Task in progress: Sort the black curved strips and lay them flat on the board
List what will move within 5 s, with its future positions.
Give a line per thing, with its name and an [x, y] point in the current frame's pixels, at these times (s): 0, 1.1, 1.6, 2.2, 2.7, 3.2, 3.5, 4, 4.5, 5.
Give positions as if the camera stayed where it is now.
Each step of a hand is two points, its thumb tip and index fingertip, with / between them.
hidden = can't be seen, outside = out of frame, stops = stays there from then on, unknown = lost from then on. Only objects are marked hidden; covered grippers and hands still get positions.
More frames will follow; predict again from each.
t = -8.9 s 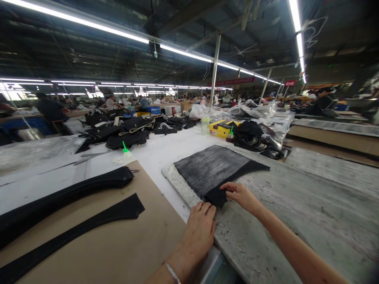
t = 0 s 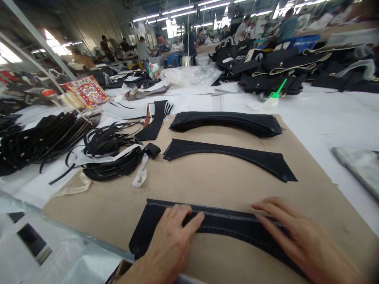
black curved strip: [222, 222] [215, 221] [220, 221] [222, 223] [207, 221] [196, 221] [209, 224] [209, 225] [213, 223] [213, 224]
left hand: [187, 225]/[202, 213] [196, 230]/[208, 215] [196, 226]/[209, 212] [198, 227]/[202, 210] [144, 213]/[156, 202] [145, 198]/[151, 194] [145, 200]/[149, 200] [131, 207]/[142, 204] [146, 201]/[152, 201] [148, 200]/[153, 203]
right hand: [263, 216]/[254, 210] [214, 208]/[211, 211] [232, 214]/[216, 213] [265, 231]/[235, 216] unknown

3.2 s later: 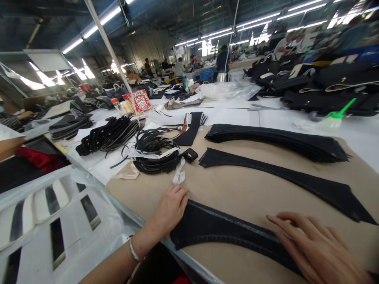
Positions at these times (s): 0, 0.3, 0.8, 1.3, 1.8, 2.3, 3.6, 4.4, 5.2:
black curved strip: [240, 232] [254, 240] [254, 241] [258, 240] [259, 241] [255, 239] [252, 234] [256, 235] [267, 238]
left hand: [187, 196]/[191, 194] [186, 198]/[189, 199] [176, 200]/[184, 201] [186, 200]/[192, 201] [189, 198]/[193, 203] [190, 208]/[195, 204] [195, 215]/[212, 210] [213, 218]/[234, 217] [237, 228]/[260, 226]
right hand: [266, 232]/[255, 217] [212, 209]/[209, 207] [209, 212]/[200, 210] [206, 205]/[204, 205] [206, 203]/[202, 207] [207, 212]/[201, 212] [233, 223]/[227, 219] [261, 234]/[257, 234] [290, 245]/[289, 248]

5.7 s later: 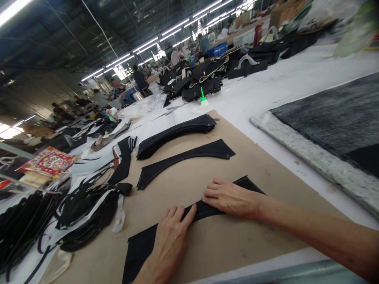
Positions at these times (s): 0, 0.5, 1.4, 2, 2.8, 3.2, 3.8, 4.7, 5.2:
black curved strip: [192, 213] [196, 212] [198, 210] [198, 210] [203, 208] [205, 207] [197, 214] [190, 229] [196, 234]
left hand: [179, 221]/[195, 205] [190, 215]/[206, 199] [206, 207]/[221, 191] [208, 207]/[223, 191] [235, 193]/[243, 181] [240, 189]/[244, 179] [213, 202]/[220, 191] [177, 240]/[182, 219] [163, 273]/[166, 241]
right hand: [209, 204]/[211, 206] [221, 198]/[222, 200] [245, 187]/[238, 189] [256, 180]/[244, 178] [256, 182]/[250, 184] [257, 182]/[248, 182] [265, 184]/[248, 183] [235, 191]/[235, 184] [238, 193]/[240, 190]

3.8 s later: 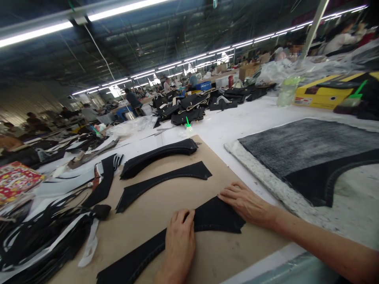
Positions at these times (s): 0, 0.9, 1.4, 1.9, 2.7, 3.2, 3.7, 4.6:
black curved strip: [173, 232] [166, 249] [170, 253] [161, 176] [162, 171] [161, 181] [160, 175] hidden
left hand: [189, 220]/[196, 210] [152, 264]/[159, 240] outside/[140, 268] [136, 189]/[145, 183] [145, 181]/[151, 180] [142, 188]/[152, 187] [147, 159]/[153, 157] [164, 148]/[167, 148]
right hand: [231, 201]/[219, 201] [209, 209]/[210, 202] [210, 211]/[212, 208] [203, 167]/[199, 164] [190, 169]/[189, 167] [200, 177]/[194, 179] [184, 150]/[186, 153] [176, 142]/[175, 148]

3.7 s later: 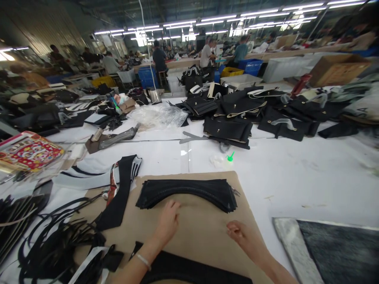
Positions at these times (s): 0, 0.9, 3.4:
stack of black curved strips: [187, 189] [193, 189] outside
left hand: [175, 215]/[181, 207] [194, 189]/[195, 181] [107, 248]/[120, 258]
right hand: [229, 235]/[228, 233] [213, 194]/[207, 195] unknown

